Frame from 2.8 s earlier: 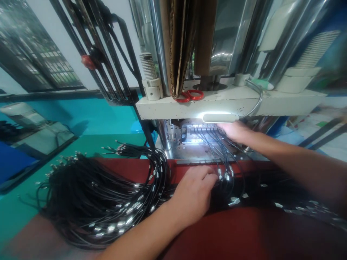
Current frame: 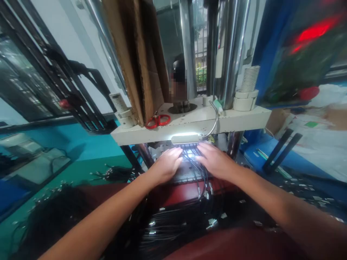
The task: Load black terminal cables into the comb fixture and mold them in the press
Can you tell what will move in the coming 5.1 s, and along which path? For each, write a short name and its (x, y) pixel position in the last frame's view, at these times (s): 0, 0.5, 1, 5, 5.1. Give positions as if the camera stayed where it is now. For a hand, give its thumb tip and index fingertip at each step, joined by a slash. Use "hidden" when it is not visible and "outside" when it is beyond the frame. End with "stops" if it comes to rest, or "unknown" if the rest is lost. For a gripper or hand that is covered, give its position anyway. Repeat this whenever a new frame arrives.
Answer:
left hand: (182, 160)/(185, 153) (183, 152)/(186, 147) (185, 151)/(187, 145) unknown
right hand: (198, 157)/(197, 149) (191, 153)/(190, 144) (191, 149)/(191, 146) (238, 201)/(235, 176) (234, 203)/(231, 181)

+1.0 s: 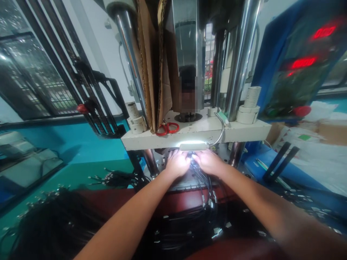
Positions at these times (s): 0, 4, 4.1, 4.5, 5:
right hand: (194, 156)/(194, 153) (242, 209)/(238, 184) (238, 212)/(234, 189) (225, 223)/(226, 196) (213, 186)/(211, 188)

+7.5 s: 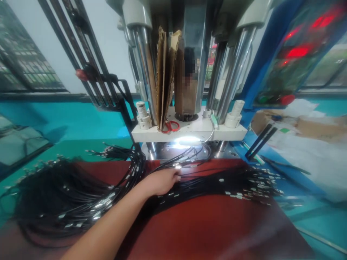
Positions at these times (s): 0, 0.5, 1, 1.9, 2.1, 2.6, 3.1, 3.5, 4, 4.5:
bunch of black terminal cables: (192, 181) (188, 178) (189, 179) (187, 178) (187, 177) (187, 177) (186, 177) (186, 177) (187, 177) (183, 178)
left hand: (181, 177)/(181, 179) (184, 186)/(183, 178) (184, 189)/(186, 178) (183, 188)/(186, 176) (183, 188)/(186, 177) (184, 188)/(185, 177) (183, 185)/(184, 178) (182, 185)/(183, 177) (183, 186)/(184, 176) (173, 191)/(179, 183)

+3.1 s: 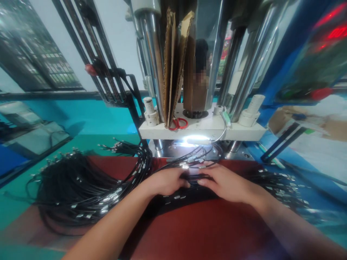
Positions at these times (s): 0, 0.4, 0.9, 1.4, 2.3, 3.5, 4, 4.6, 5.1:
bunch of black terminal cables: (194, 178) (194, 178) (194, 178) (190, 179) (193, 175) (197, 169) (201, 165) (213, 193) (247, 223)
left hand: (190, 186)/(191, 178) (189, 185)/(190, 177) (190, 187)/(191, 177) (180, 191)/(186, 183) (182, 181)/(183, 177) (185, 179)/(185, 177) (183, 173)/(182, 179) (196, 233)/(202, 225) (272, 246)/(261, 230)
right hand: (200, 179)/(194, 177) (200, 181)/(197, 181) (200, 181)/(196, 178) (200, 179)/(196, 175) (205, 181)/(204, 176) (221, 171)/(216, 168) (245, 159)/(235, 152) (261, 169)/(252, 166) (299, 189)/(291, 163)

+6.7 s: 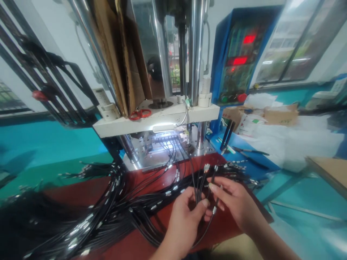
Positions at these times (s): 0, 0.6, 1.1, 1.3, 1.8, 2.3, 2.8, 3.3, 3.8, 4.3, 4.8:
bunch of black terminal cables: (200, 202) (204, 205) (204, 201) (204, 201) (205, 201) (207, 201) (209, 207) (212, 211) (214, 209) (200, 202) (203, 203)
left hand: (210, 199)/(206, 200) (218, 210)/(212, 207) (214, 205)/(211, 203) (213, 205)/(209, 203) (213, 202)/(212, 203) (213, 203)/(210, 204) (211, 199)/(214, 197) (207, 195)/(214, 198) (222, 218)/(220, 212) (198, 185)/(199, 196) (203, 195)/(198, 199)
right hand: (211, 184)/(208, 181) (216, 179)/(219, 185) (214, 184)/(213, 192) (215, 184)/(213, 185) (214, 184)/(214, 185) (218, 181)/(216, 175) (218, 180)/(211, 175) (214, 178)/(209, 178) (212, 179)/(212, 178) (207, 196)/(206, 199) (192, 217)/(187, 203)

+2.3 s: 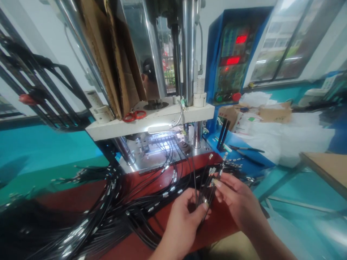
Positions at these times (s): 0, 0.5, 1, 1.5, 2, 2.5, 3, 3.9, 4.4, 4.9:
bunch of black terminal cables: (204, 201) (206, 207) (209, 211) (210, 208) (197, 202) (200, 203) (198, 209) (189, 205) (196, 204) (194, 205)
left hand: (209, 203)/(207, 203) (207, 198)/(211, 197) (203, 195)/(211, 197) (219, 217)/(217, 212) (193, 185)/(195, 197) (199, 195)/(195, 200) (203, 209)/(201, 212) (201, 209)/(194, 201) (206, 215)/(196, 210) (200, 204)/(197, 203)
right hand: (214, 181)/(212, 174) (214, 179)/(208, 174) (210, 178)/(206, 177) (208, 178)/(208, 178) (203, 195)/(203, 198) (190, 218)/(185, 203) (199, 198)/(200, 200) (199, 186)/(200, 183) (199, 169)/(200, 174) (201, 175)/(203, 183)

